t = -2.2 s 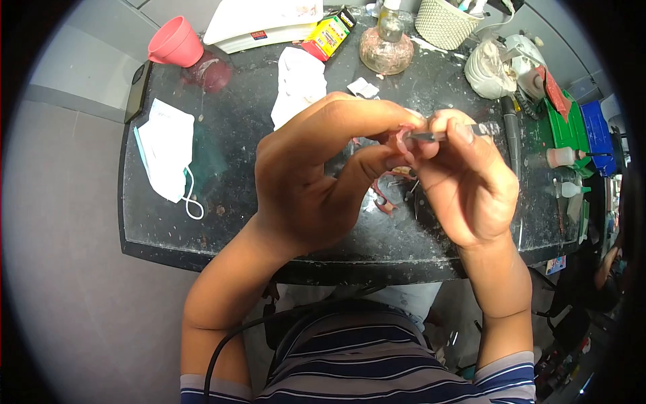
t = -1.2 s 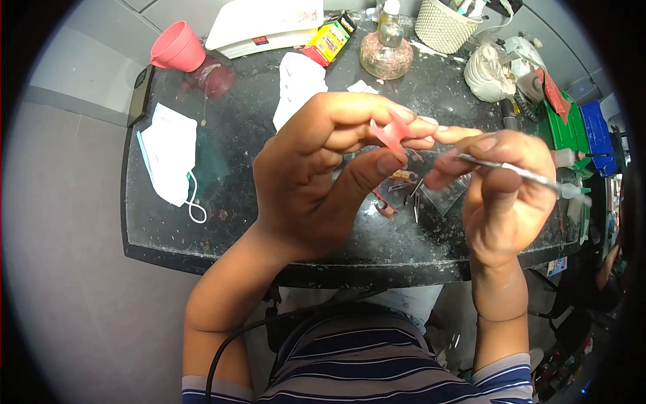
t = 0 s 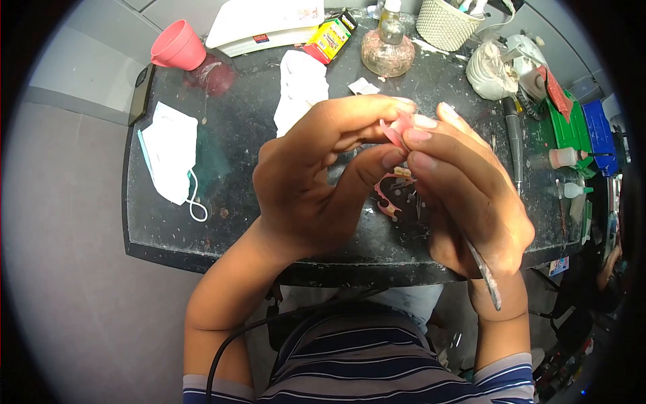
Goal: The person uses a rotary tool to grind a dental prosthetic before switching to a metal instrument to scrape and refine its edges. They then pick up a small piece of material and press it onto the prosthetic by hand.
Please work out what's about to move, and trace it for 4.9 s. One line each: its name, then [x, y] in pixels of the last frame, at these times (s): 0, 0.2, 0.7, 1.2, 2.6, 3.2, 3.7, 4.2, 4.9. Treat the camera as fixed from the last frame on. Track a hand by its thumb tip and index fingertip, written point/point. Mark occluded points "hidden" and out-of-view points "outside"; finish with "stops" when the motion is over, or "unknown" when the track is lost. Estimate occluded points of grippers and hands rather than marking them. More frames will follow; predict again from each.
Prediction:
small pink dental prosthetic: [397, 130] [397, 128] [398, 124] [410, 139] [383, 137] [384, 137] [384, 137] [398, 135] [392, 129]
metal scalpel: [467, 240] [461, 244] [495, 231] [526, 242] [481, 211] [482, 211] [481, 210] [497, 142] [469, 173]
left hand: [393, 159]/[387, 107] [397, 159]/[386, 101] [397, 155]/[390, 99] [405, 168]/[405, 109] [374, 135]/[392, 108] [374, 132]/[393, 111] [371, 129]/[396, 117] [381, 125]/[398, 116] [403, 152]/[397, 110]
right hand: [424, 178]/[417, 160] [422, 182]/[414, 158] [458, 177]/[456, 146] [488, 227]/[480, 150] [435, 168]/[437, 141] [442, 164]/[441, 139] [438, 160]/[436, 138] [458, 103]/[457, 84] [420, 158]/[429, 127]

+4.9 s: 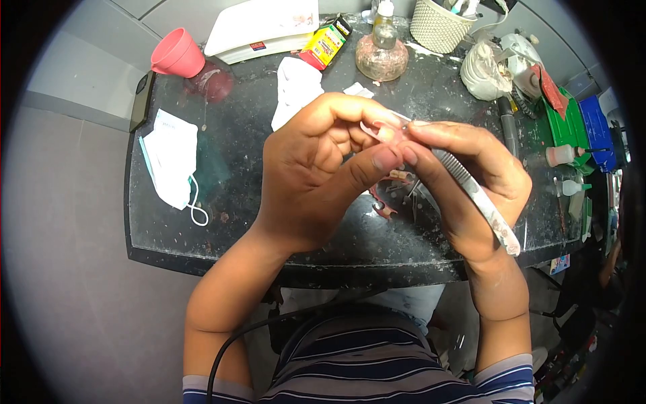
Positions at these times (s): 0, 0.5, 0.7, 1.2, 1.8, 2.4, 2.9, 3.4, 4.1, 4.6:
small pink dental prosthetic: [382, 133] [367, 124] [373, 128] [390, 132] [389, 147] [390, 135] [397, 135] [389, 131] [395, 136] [386, 133]
metal scalpel: [459, 174] [480, 169] [489, 179] [482, 188] [475, 185] [490, 183] [486, 179] [478, 165] [481, 172] [466, 166]
left hand: [392, 155]/[386, 115] [365, 130]/[368, 97] [368, 137]/[366, 120] [368, 139]/[371, 124] [369, 146]/[372, 137] [370, 141]/[374, 130] [372, 141]/[374, 132] [360, 141]/[361, 126] [363, 145]/[365, 130] [360, 140]/[362, 122]
right hand: [411, 160]/[418, 130] [446, 146]/[446, 114] [437, 162]/[443, 132] [429, 166]/[429, 144] [433, 148]/[425, 126] [436, 164]/[434, 145] [432, 159]/[430, 142] [422, 143]/[423, 133] [429, 161]/[429, 138] [409, 141]/[413, 131]

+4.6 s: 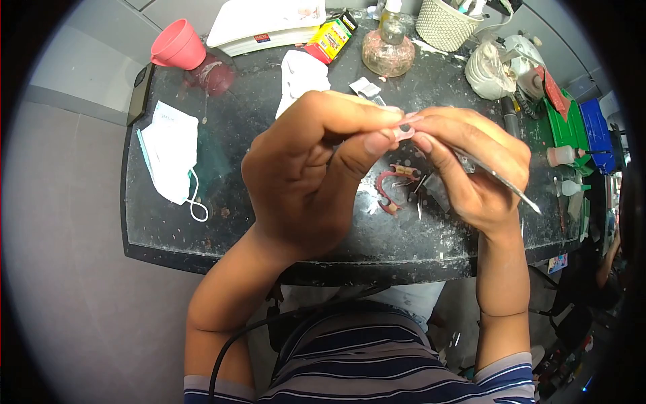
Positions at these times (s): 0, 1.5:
small pink dental prosthetic: [405, 127] [372, 117]
left hand: [378, 134]/[381, 115] [354, 103]/[378, 97]
right hand: [422, 138]/[426, 127] [441, 91]/[428, 117]

